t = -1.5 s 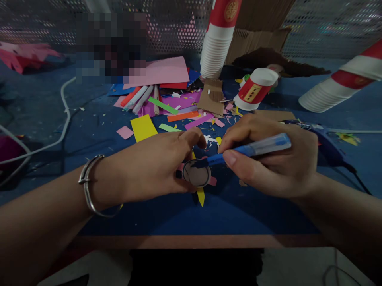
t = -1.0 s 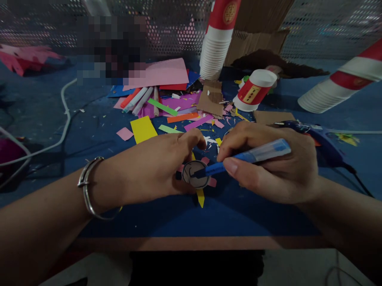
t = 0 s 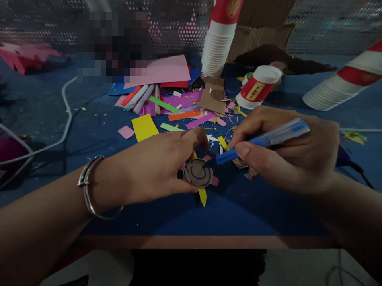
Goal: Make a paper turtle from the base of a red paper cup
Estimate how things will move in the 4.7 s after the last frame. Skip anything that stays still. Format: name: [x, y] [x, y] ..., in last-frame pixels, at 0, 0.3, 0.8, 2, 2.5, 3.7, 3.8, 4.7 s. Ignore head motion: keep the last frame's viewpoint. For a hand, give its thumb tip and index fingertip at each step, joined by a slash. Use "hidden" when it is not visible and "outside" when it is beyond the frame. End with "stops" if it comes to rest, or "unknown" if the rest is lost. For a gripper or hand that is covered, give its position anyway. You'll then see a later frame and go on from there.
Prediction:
blue marker pen: [260, 142] [251, 148] [252, 152] [262, 153] [259, 153] [263, 155] [265, 150] [260, 150]
right hand: [234, 145]/[241, 156] [228, 150]/[233, 158] [230, 155]/[233, 164] [235, 152]/[238, 166] [234, 149]/[235, 165] [235, 152]/[240, 169] [235, 149]/[239, 164] [234, 150]/[235, 166]

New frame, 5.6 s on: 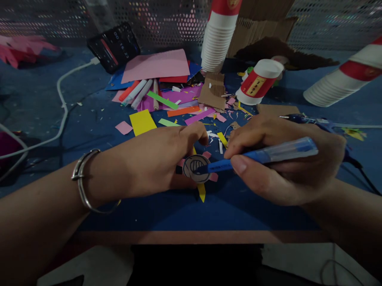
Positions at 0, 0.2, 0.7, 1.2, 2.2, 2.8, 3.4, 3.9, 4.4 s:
blue marker pen: [258, 156] [265, 154] [263, 157] [258, 155] [264, 153] [259, 152] [262, 151] [268, 150] [257, 150]
right hand: [232, 151]/[231, 169] [234, 151]/[239, 168] [235, 152]/[240, 168] [231, 148]/[232, 164] [235, 150]/[239, 165] [234, 148]/[234, 160] [234, 148]/[238, 163] [241, 144]/[239, 160] [230, 147]/[234, 160]

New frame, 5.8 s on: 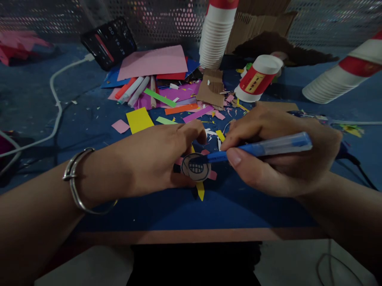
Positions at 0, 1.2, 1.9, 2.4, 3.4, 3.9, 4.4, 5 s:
blue marker pen: [255, 150] [268, 155] [256, 155] [255, 156] [267, 155] [273, 153] [280, 154] [274, 145]
left hand: [204, 175]/[201, 149] [201, 178]/[199, 150] [202, 177]/[199, 147] [202, 177]/[201, 146] [201, 177]/[201, 146] [199, 178]/[202, 146] stops
right hand: [230, 145]/[233, 160] [239, 151]/[243, 167] [226, 146]/[226, 161] [229, 148]/[226, 160] [234, 151]/[234, 160] [240, 147]/[240, 156] [246, 145]/[243, 165] [241, 145]/[241, 162]

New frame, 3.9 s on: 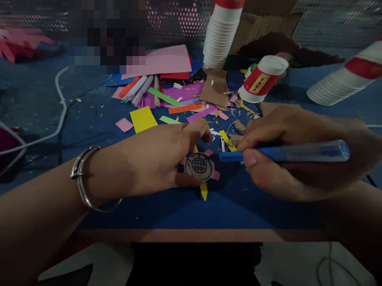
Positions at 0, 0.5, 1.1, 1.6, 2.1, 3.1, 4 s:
blue marker pen: [279, 154] [288, 154] [281, 146] [274, 148] [271, 144] [256, 146] [259, 152]
right hand: [246, 147]/[245, 156] [252, 145]/[249, 165] [248, 145]/[247, 162] [240, 147]/[247, 163] [236, 143]/[241, 158] [233, 142]/[236, 158] [229, 153]/[231, 162]

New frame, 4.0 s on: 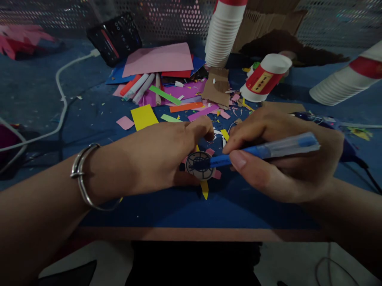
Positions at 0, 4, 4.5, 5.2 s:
blue marker pen: [260, 152] [288, 149] [285, 150] [270, 148]
right hand: [230, 153]/[232, 162] [249, 145]/[268, 163] [257, 148]/[271, 167] [241, 146]/[242, 160]

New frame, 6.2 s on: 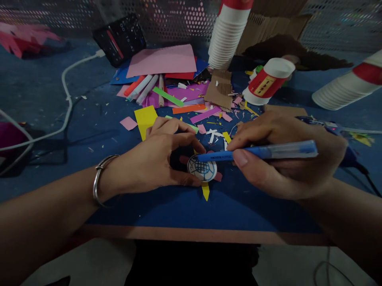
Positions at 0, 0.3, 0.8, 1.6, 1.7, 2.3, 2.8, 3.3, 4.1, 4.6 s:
blue marker pen: [254, 153] [257, 151] [260, 153] [267, 155] [267, 155] [263, 157] [277, 156] [274, 158] [281, 162] [282, 165]
left hand: [205, 186]/[202, 158] [203, 186]/[201, 157] [201, 185]/[200, 157] stops
right hand: [237, 149]/[235, 162] [239, 146]/[239, 161] [239, 146]/[240, 159] [242, 145]/[246, 160] [243, 146]/[246, 161] [242, 148]/[240, 160] [247, 150]/[243, 160] [245, 151]/[249, 165] [250, 153]/[251, 169] [247, 159]/[249, 174]

